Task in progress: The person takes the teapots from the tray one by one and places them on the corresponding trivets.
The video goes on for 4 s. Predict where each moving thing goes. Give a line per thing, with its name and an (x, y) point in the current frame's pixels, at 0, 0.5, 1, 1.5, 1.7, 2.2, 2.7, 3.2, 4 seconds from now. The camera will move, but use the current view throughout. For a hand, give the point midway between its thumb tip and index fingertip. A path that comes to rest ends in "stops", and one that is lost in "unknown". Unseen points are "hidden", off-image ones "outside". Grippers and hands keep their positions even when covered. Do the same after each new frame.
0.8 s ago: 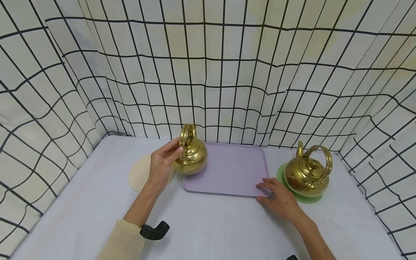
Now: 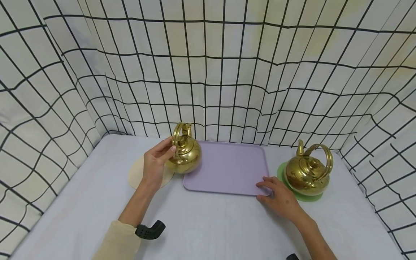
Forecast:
gold metal teapot: (184, 153) (180, 153) (176, 154) (172, 154) (169, 155) (165, 156) (160, 156) (156, 159) (151, 161)
left hand: (167, 142) (162, 141) (158, 142) (153, 141) (150, 141) (145, 142) (140, 142) (135, 144) (130, 146)

